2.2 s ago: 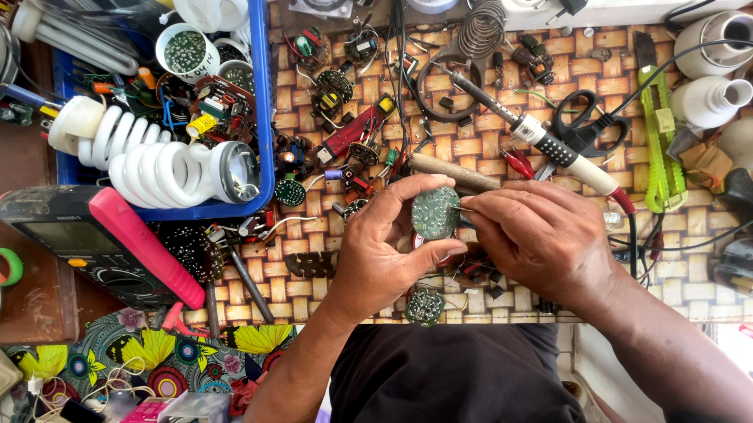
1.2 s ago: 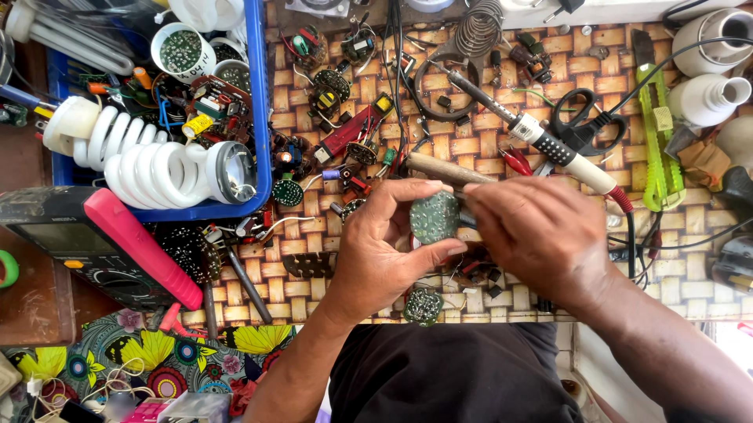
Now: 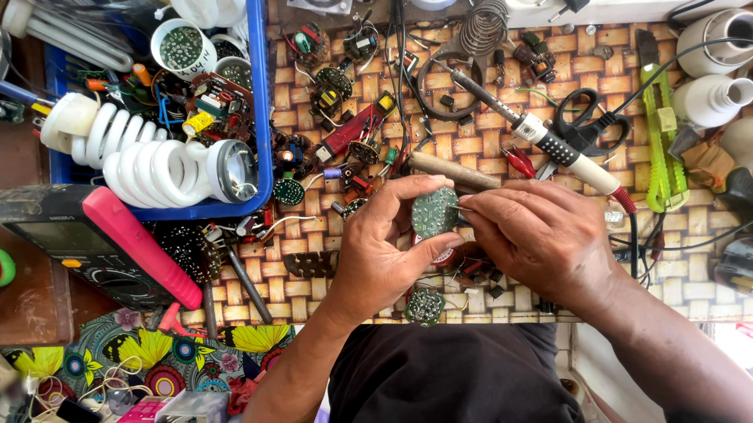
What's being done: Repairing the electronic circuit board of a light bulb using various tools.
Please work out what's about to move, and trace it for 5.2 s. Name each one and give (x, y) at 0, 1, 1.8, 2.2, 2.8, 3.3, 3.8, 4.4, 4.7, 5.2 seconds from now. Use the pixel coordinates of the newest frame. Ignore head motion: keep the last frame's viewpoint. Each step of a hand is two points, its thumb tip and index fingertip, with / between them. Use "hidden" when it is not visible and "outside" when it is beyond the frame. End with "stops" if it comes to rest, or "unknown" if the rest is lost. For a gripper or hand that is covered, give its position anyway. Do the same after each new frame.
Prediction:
left hand: (459, 241)/(438, 186) (456, 236)/(441, 179) (450, 236)/(442, 175) (454, 238)/(442, 171) (453, 233)/(442, 176) (450, 229)/(438, 175) (455, 232)/(431, 165) (459, 236)/(434, 180) stops

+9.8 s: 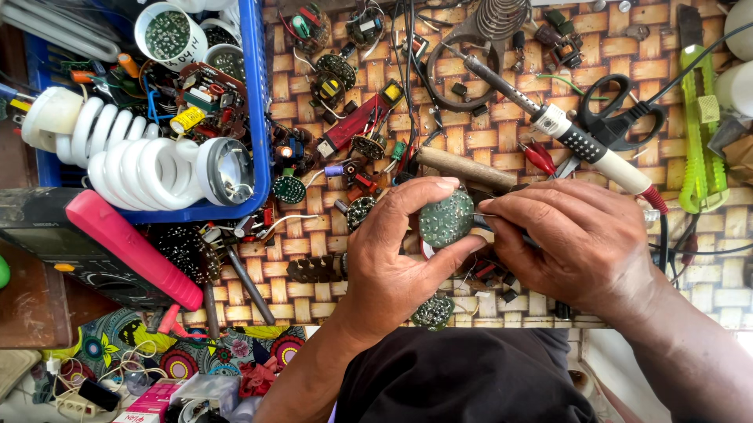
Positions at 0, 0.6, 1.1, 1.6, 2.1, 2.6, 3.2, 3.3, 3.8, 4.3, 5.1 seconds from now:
left hand: (483, 240)/(445, 193) (475, 231)/(446, 179) (473, 232)/(451, 179) (471, 233)/(451, 181) (472, 234)/(453, 183) (476, 236)/(452, 185) (479, 243)/(453, 186) (478, 243)/(450, 187) (479, 246)/(438, 199) (485, 257)/(437, 201) (481, 255)/(439, 202)

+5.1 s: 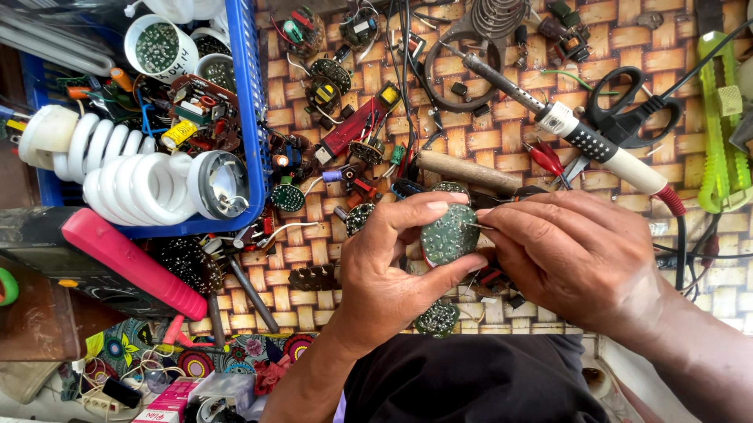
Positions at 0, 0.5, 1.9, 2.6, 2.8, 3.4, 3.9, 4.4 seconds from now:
left hand: (483, 265)/(437, 212) (486, 264)/(437, 220) (483, 264)/(434, 227) (488, 267)/(433, 227) (486, 267)/(434, 227) stops
right hand: (486, 231)/(488, 219) (483, 237)/(488, 219) (482, 236)/(487, 218) (487, 237)/(491, 221) (488, 239)/(488, 219) (482, 239)/(484, 216) (483, 239)/(488, 217) (483, 250)/(488, 229)

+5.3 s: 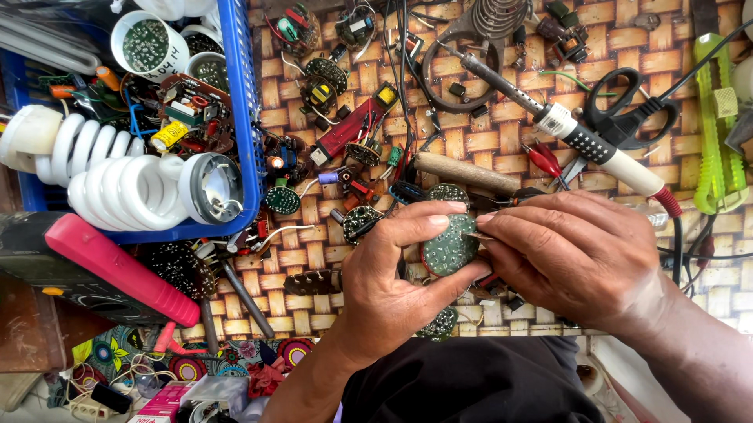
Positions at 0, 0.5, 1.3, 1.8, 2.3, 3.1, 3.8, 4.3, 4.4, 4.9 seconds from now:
thin metal blade: (478, 235) (481, 236) (476, 235) (477, 234) (478, 235) (501, 222) (494, 228) (479, 231) stops
right hand: (483, 239)/(488, 221) (486, 245)/(488, 226) (483, 248)/(489, 222) (484, 242)/(486, 219) (486, 245)/(491, 224) (516, 224)/(511, 213) (503, 225)/(501, 215) (483, 236)/(485, 221) stops

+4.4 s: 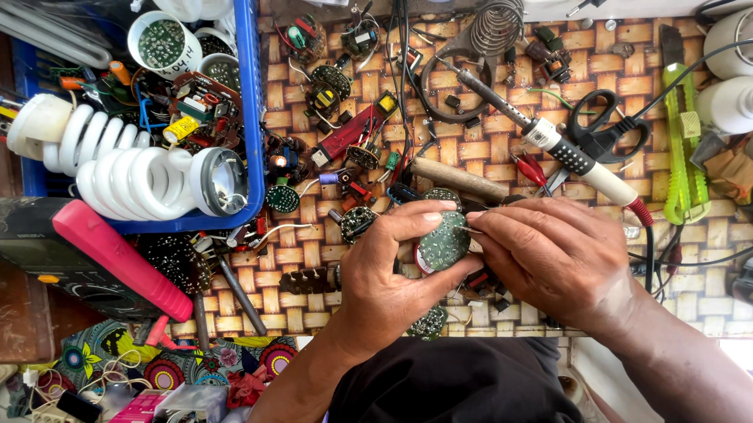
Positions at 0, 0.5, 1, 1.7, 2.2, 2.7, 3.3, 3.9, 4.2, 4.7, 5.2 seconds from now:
round green circuit board: (444, 241) (443, 243) (445, 245) (416, 237) (367, 254) (345, 254) (368, 264) (367, 231) (361, 235) (373, 238) (378, 239)
thin metal blade: (471, 230) (469, 231) (473, 239) (486, 189) (481, 186) (482, 174) stops
soldering iron with white and black handle: (542, 135) (542, 135) (542, 135) (542, 135) (542, 135) (542, 135) (542, 135) (546, 135) (541, 134) (532, 125) (528, 127)
left hand: (480, 266)/(433, 228) (479, 265)/(430, 228) (483, 267)/(434, 232) (456, 262)/(405, 222) (404, 274)/(352, 236) (381, 268)/(328, 232) (403, 273)/(350, 245) (407, 247)/(354, 213) (396, 247)/(345, 212) (407, 252)/(357, 217) (411, 251)/(364, 214)
right hand: (473, 235)/(476, 221) (472, 238)/(475, 225) (485, 243)/(480, 225) (496, 197)/(494, 184) (504, 185)/(500, 177) (504, 187)/(498, 187) (488, 204)/(491, 198) (527, 167)/(536, 167) (539, 153)/(546, 156) (511, 170)/(520, 166) (527, 170)/(533, 160)

